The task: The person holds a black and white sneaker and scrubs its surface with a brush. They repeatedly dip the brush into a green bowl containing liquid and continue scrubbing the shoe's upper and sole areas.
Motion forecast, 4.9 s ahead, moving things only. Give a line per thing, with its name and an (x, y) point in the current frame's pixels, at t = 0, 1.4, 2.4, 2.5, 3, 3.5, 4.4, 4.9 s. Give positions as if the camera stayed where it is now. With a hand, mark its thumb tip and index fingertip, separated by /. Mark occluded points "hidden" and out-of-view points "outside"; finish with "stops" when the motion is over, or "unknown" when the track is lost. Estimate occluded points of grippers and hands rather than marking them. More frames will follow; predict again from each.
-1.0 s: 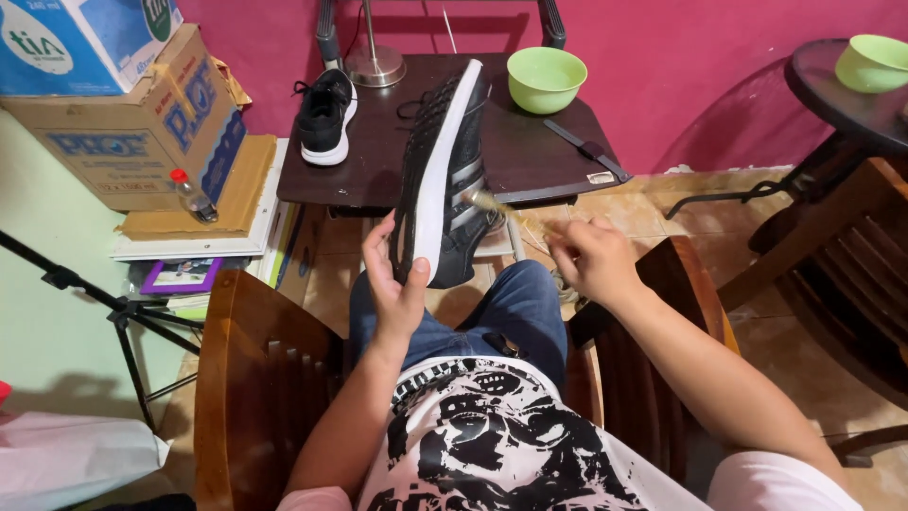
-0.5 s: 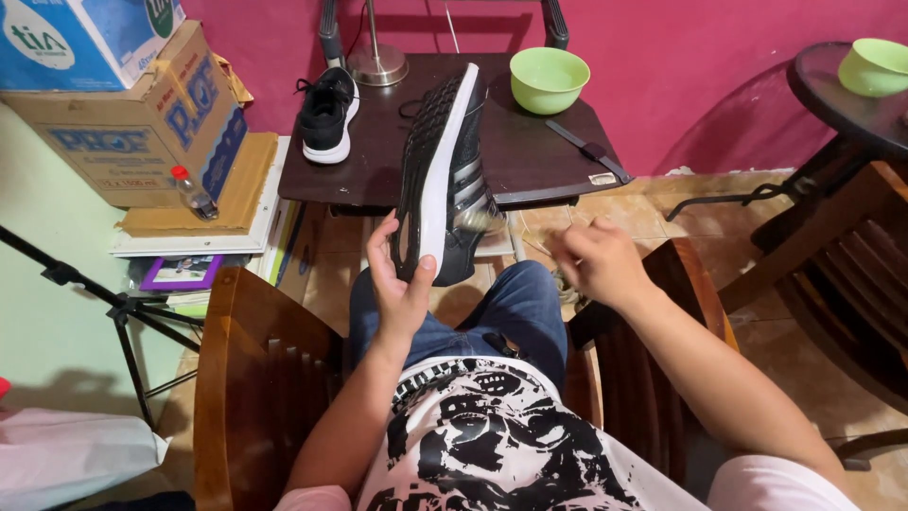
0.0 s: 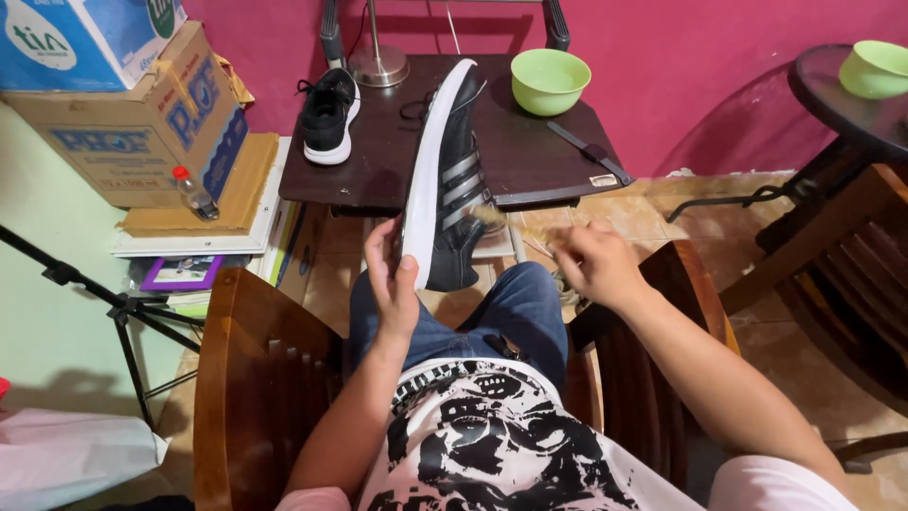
black and white striped sneaker: (445, 177) (445, 181) (476, 207) (475, 207) (467, 197) (442, 181) stops
left hand: (411, 256)/(389, 223) (430, 256)/(397, 224) (448, 259)/(421, 228) (441, 256)/(419, 227) (397, 251)/(414, 231) (437, 256)/(396, 221) (427, 253)/(396, 219) (421, 248)/(393, 219)

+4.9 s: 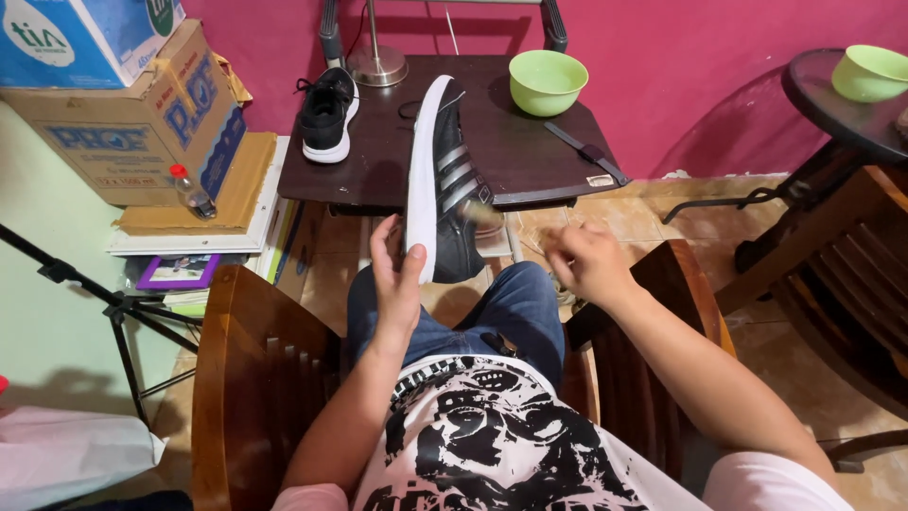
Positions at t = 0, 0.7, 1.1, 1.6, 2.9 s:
black and white striped sneaker: (444, 183) (443, 190) (445, 192) (441, 183) (445, 147)
yellow translucent toothbrush: (516, 227) (520, 216) (499, 247) (518, 220) (461, 200)
left hand: (420, 245)/(391, 216) (414, 242)/(397, 220) (412, 238)/(398, 217) (413, 242)/(391, 215) (426, 233)/(385, 184)
right hand: (545, 246)/(544, 243) (549, 245)/(545, 234) (533, 259)/(529, 254) (546, 246)/(545, 238) (502, 216)/(506, 215)

